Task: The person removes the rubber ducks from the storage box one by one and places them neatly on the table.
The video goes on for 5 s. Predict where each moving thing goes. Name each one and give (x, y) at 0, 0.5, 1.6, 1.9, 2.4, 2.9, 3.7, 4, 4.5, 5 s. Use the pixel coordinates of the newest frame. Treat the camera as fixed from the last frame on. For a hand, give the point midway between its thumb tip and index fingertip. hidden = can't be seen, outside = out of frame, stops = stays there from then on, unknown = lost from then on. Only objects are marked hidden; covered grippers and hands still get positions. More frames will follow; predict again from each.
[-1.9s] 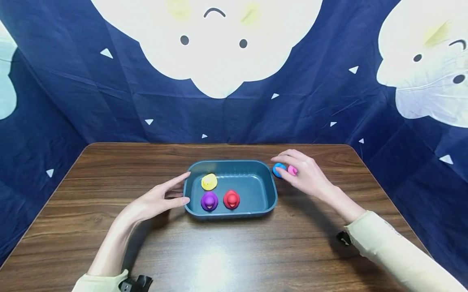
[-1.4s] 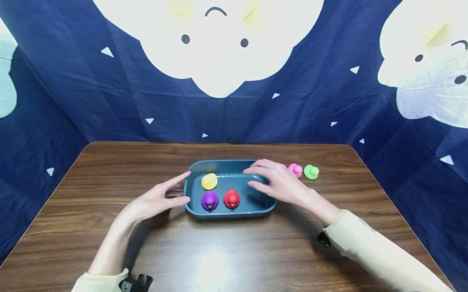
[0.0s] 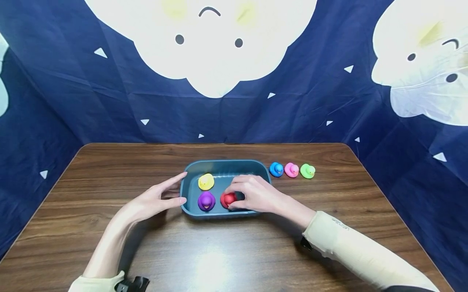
red rubber duck: (229, 200) (229, 198) (246, 183) (253, 180) (263, 178) (273, 177) (286, 181) (287, 183) (287, 187) (286, 189)
right hand: (220, 203) (220, 200) (238, 186) (245, 182) (256, 180) (266, 178) (280, 183) (282, 186) (281, 189) (279, 191)

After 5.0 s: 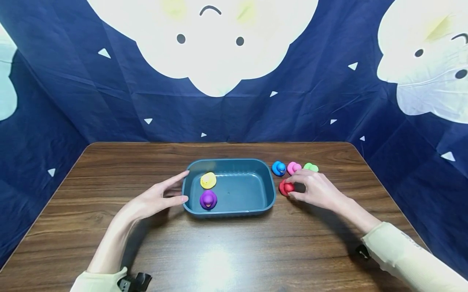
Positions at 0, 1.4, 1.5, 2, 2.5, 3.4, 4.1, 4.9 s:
right hand: (281, 190) (290, 165) (289, 162) (272, 159) (246, 168) (205, 194) (198, 201) (204, 200)

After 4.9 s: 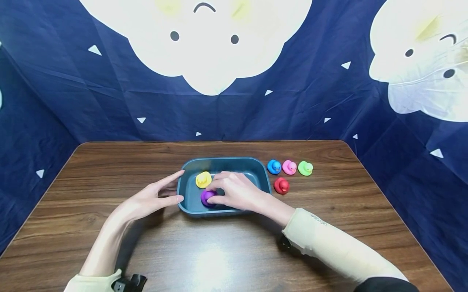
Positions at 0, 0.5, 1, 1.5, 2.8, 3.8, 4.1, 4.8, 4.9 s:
purple rubber duck: (209, 198) (222, 192) (237, 185) (255, 175) (291, 174) (299, 182) stops
right hand: (200, 199) (212, 193) (229, 187) (248, 177) (287, 173) (294, 181) stops

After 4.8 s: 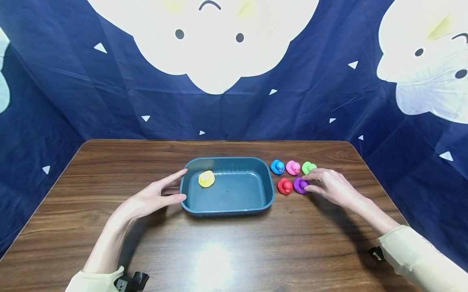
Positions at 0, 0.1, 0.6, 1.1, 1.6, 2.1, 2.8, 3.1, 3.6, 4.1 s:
right hand: (297, 185) (298, 184) (306, 168) (280, 160) (249, 163) (223, 169) (200, 173) (193, 174) (190, 178) (193, 180)

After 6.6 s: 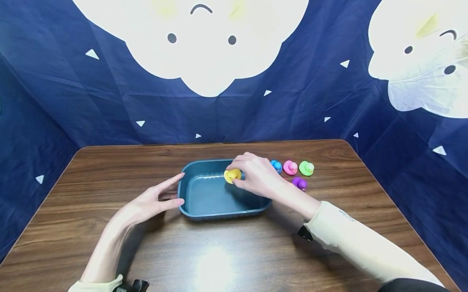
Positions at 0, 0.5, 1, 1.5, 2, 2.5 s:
yellow rubber duck: (233, 175) (248, 173) (265, 170) (279, 171) (296, 172) (309, 175)
right hand: (223, 177) (240, 175) (258, 171) (275, 172) (293, 173) (305, 175)

